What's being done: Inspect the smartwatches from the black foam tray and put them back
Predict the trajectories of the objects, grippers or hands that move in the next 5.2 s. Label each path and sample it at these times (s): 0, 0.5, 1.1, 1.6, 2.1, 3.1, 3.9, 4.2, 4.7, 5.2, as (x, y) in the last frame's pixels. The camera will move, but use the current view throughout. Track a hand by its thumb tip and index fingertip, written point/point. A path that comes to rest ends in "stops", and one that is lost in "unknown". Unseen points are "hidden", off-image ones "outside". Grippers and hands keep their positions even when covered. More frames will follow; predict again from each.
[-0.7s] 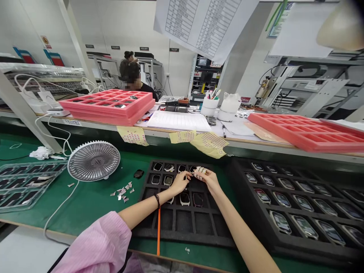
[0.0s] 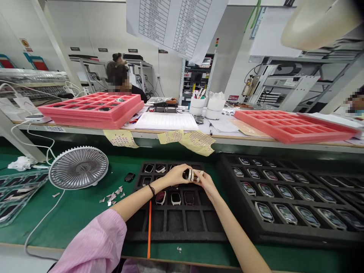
stack of silver smartwatches: (176, 198) (176, 198) (176, 198) (176, 198) (176, 198) (161, 197) (178, 197) (175, 193) (179, 197) (177, 195)
stack of silver smartwatches: (191, 175) (187, 182) stops
left hand: (189, 182)/(194, 171) (195, 173)/(195, 164) (160, 175)/(164, 174) (146, 186)/(155, 172) (158, 184)/(165, 176) (157, 204)/(168, 194) (176, 207)/(180, 194) (176, 205)/(179, 192) (178, 210)/(181, 192) (177, 206)/(177, 190)
right hand: (194, 170)/(192, 170) (198, 171)/(197, 171) (193, 176)/(191, 169) (187, 181)/(185, 174) (191, 178)/(189, 172) (195, 174)/(190, 171) (194, 174)/(190, 171) (190, 178)/(187, 175) (183, 189)/(180, 186) (178, 193)/(177, 187)

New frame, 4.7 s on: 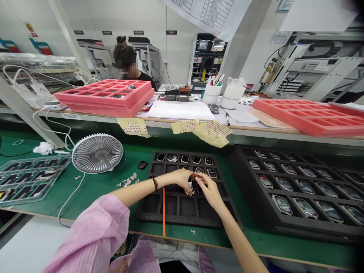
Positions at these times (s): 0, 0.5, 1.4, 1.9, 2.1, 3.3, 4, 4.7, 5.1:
stack of silver smartwatches: (191, 186) (189, 184) (175, 186) (172, 187) (171, 187) (168, 197) (163, 207) (167, 201) (166, 199)
left hand: (191, 197)/(193, 181) (191, 194)/(191, 179) (131, 178)/(132, 178) (135, 178)/(135, 179) (137, 177)/(137, 177) (156, 206)/(158, 207) (154, 207)/(151, 198) (131, 183)/(129, 184) (147, 197)/(150, 196)
right hand: (197, 178)/(193, 175) (193, 182)/(191, 176) (178, 178)/(169, 178) (174, 180)/(167, 178) (174, 180)/(166, 178) (168, 187)/(157, 190) (163, 198)/(154, 191) (169, 191)/(158, 190) (167, 189)/(156, 189)

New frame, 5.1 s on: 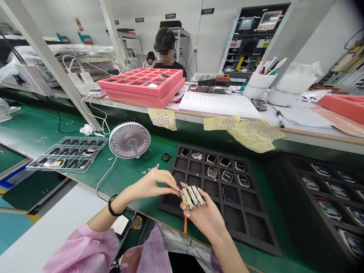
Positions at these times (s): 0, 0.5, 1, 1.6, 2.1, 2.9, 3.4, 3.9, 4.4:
stack of silver smartwatches: (192, 197) (193, 199) (190, 202) (184, 210) (187, 205) (194, 193) (198, 192) (197, 194) (204, 191)
left hand: (176, 192)/(178, 191) (184, 201)/(187, 203) (183, 204)/(186, 206) (181, 213)/(174, 203) (154, 170)/(154, 170) (184, 185)/(182, 181) (192, 184)/(187, 184) (194, 186)/(189, 188) (195, 204)/(198, 185)
right hand: (195, 188)/(183, 185) (195, 189)/(185, 189) (192, 191)/(182, 195) (184, 201)/(174, 197) (188, 195)/(178, 187) (197, 186)/(195, 172) (200, 189)/(201, 172) (199, 190)/(201, 176) (205, 190)/(210, 175)

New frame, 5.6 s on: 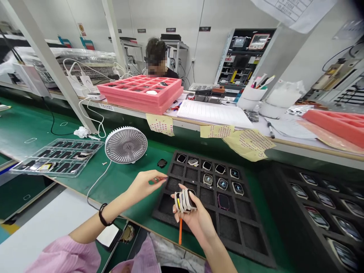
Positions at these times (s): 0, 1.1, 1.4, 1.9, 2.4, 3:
stack of silver smartwatches: (185, 201) (180, 215) (185, 210) (192, 191) (198, 177) (205, 176)
left hand: (163, 181)/(166, 180) (184, 213)/(183, 203) (186, 212)/(189, 197) (191, 196)/(208, 182) (201, 186)/(202, 169) (199, 181)/(198, 167)
right hand: (189, 191)/(180, 184) (182, 201)/(169, 205) (186, 199)/(176, 196) (191, 193)/(200, 172) (197, 180)/(193, 173) (201, 174)/(199, 168)

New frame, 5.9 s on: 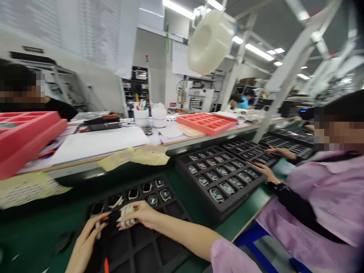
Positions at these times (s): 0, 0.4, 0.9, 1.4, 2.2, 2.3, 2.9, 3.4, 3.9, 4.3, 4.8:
purple smartwatch: hidden hidden hidden hidden (160, 228) (160, 225) (125, 258) outside outside outside outside
stack of silver smartwatches: (127, 217) (124, 224) (116, 229) (115, 231) (113, 259) stops
right hand: (120, 223)/(120, 213) (117, 228)/(118, 217) (121, 220)/(120, 215) (115, 237)/(109, 239) (154, 227)/(160, 225) (153, 227)/(157, 223) (115, 254)/(117, 251) (98, 271)/(103, 269) (102, 266)/(109, 264) outside outside

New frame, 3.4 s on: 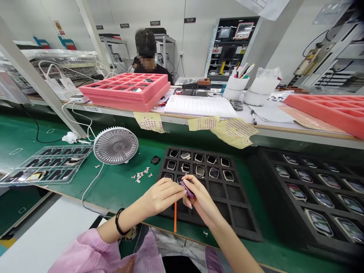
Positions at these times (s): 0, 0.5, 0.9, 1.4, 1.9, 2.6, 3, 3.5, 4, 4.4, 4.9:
orange pry tool: (175, 213) (175, 213) (175, 213) (175, 213) (175, 213) (175, 213) (175, 213) (175, 213) (186, 209) (176, 188) (170, 180)
purple smartwatch: (187, 189) (188, 189) (186, 200) (185, 203) (185, 200) (185, 201) (185, 205) (196, 193) stops
left hand: (179, 197)/(189, 193) (184, 202)/(192, 200) (186, 212)/(187, 192) (186, 212)/(185, 196) (186, 206)/(192, 195) (185, 200)/(185, 195) (187, 202)/(190, 197) (175, 187)/(179, 189) (179, 197)/(182, 199) (176, 192)/(179, 191) (174, 189)/(178, 188)
right hand: (185, 180)/(183, 181) (185, 180)/(185, 182) (180, 192)/(180, 189) (178, 195)/(177, 181) (181, 193)/(182, 176) (187, 197)/(179, 197) (188, 205)/(177, 197) (200, 190)/(191, 182) (201, 187)/(192, 181) stops

